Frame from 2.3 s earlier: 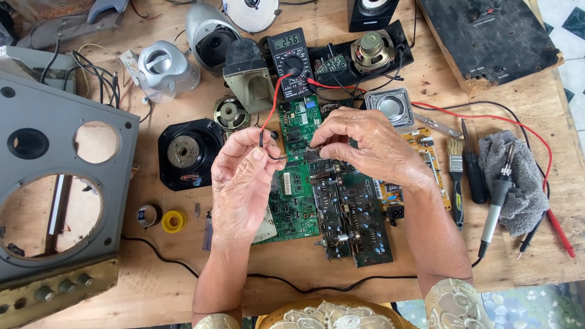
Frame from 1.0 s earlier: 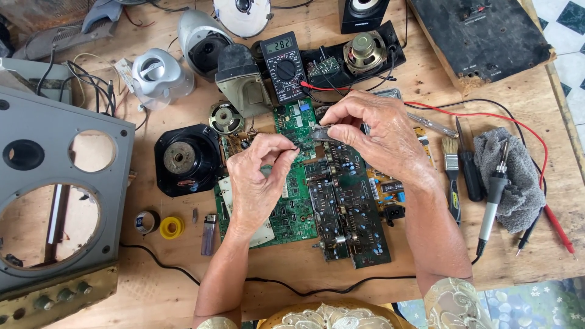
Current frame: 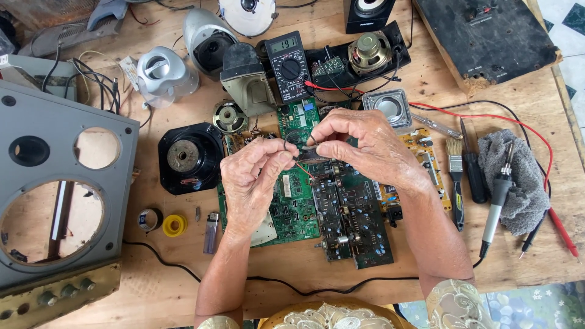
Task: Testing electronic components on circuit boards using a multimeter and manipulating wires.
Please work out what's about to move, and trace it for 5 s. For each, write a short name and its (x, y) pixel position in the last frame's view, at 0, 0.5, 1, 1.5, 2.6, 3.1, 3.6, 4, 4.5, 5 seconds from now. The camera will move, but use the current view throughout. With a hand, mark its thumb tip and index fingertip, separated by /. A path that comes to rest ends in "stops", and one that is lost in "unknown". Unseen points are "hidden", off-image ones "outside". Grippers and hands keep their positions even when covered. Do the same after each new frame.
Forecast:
right hand: (315, 145)/(312, 146) (308, 151)/(306, 154) (307, 157)/(307, 158) (307, 154)/(306, 156) (309, 150)/(306, 148) (310, 152)/(306, 150) (309, 150)/(307, 149) (308, 148)/(306, 147) (309, 146)/(306, 146) (312, 150)/(308, 149)

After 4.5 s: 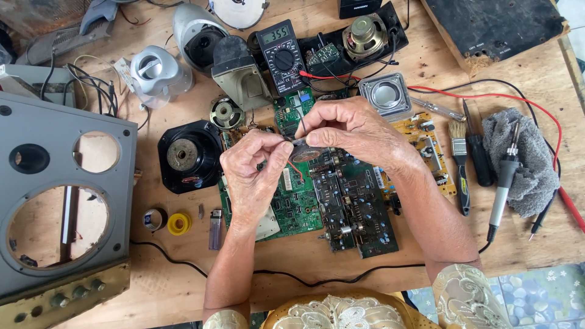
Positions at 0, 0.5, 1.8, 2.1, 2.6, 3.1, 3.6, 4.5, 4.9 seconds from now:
small round speaker with red and black wires: (304, 152) (309, 155) (306, 157) (305, 159) (303, 158) (303, 156) (300, 169) (301, 190) (301, 202)
left hand: (289, 141)/(290, 146) (292, 143)/(293, 149) (293, 147)/(291, 158) (291, 149)/(290, 160) (290, 149)/(288, 160) (294, 143)/(295, 151) (287, 146)/(289, 153) (281, 169)/(289, 167) (306, 209)/(301, 184)
right hand: (302, 137)/(300, 137) (306, 141)/(302, 140) (302, 141)/(305, 144) (302, 144)/(302, 146) (305, 145)/(299, 144) (317, 132)/(312, 141) (313, 156)/(300, 160) (302, 171)/(302, 179) (296, 185)/(297, 192)

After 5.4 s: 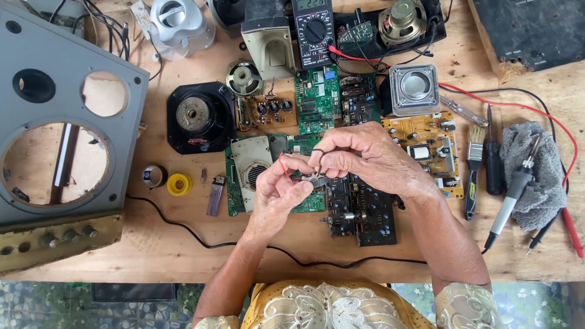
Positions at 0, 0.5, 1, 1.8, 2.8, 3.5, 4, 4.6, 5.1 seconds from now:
small round speaker with red and black wires: (314, 179) (316, 181) (312, 182) (314, 180) (315, 215) (311, 223) stops
left hand: (310, 182)/(310, 171) (314, 185)/(312, 174) (316, 183)/(312, 173) (314, 175)/(314, 173) (315, 208)/(314, 210) (313, 220)/(307, 204) (299, 199)/(307, 205) (299, 202)/(306, 218) (303, 204)/(307, 216)
right hand: (317, 160)/(317, 167) (320, 153)/(318, 160) (323, 145)/(318, 151) (321, 146)/(315, 150) (313, 174)/(311, 180) (316, 193)/(317, 198) (309, 192)/(308, 195) (309, 189)/(300, 191) (307, 188)/(299, 192)

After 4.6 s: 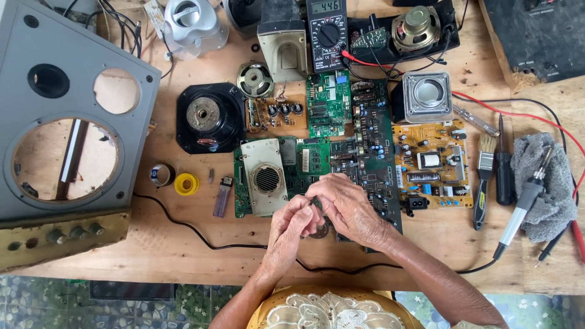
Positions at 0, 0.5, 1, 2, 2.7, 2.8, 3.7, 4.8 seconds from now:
left hand: (309, 208)/(316, 225) (314, 210)/(316, 223) (318, 212)/(319, 218) (309, 208)/(313, 209) (312, 200)/(314, 199) (316, 199)/(313, 196) (306, 200)/(309, 211) (307, 205)/(306, 212)
right hand: (320, 196)/(310, 197) (317, 195)/(309, 199) (328, 188)/(315, 181) (323, 193)/(321, 199) (321, 193)/(321, 191) (321, 191)/(324, 190) (320, 197)/(324, 199) (321, 200)/(324, 199)

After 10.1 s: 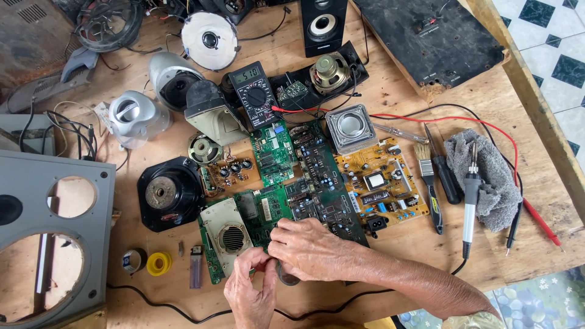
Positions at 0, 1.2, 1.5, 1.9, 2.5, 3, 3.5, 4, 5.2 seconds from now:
small round speaker with red and black wires: (289, 275) (290, 276) (290, 276) (288, 275) (288, 277) (290, 313) (432, 198) (463, 106) (394, 62)
left hand: (270, 261)/(263, 253) (272, 259)/(269, 252) (271, 259)/(271, 251) (265, 265)/(259, 256) (264, 286)/(269, 300) (265, 317)/outside (335, 239)/(346, 252) (397, 134)/(400, 154) (357, 85)/(377, 89)
right hand: (284, 255)/(287, 254) (287, 255)/(288, 254) (282, 247)/(285, 249) (274, 258)/(278, 254) (280, 261)/(283, 264) (287, 313)/(286, 309) (386, 205)/(388, 203) (441, 103)/(440, 101) (400, 51)/(391, 59)

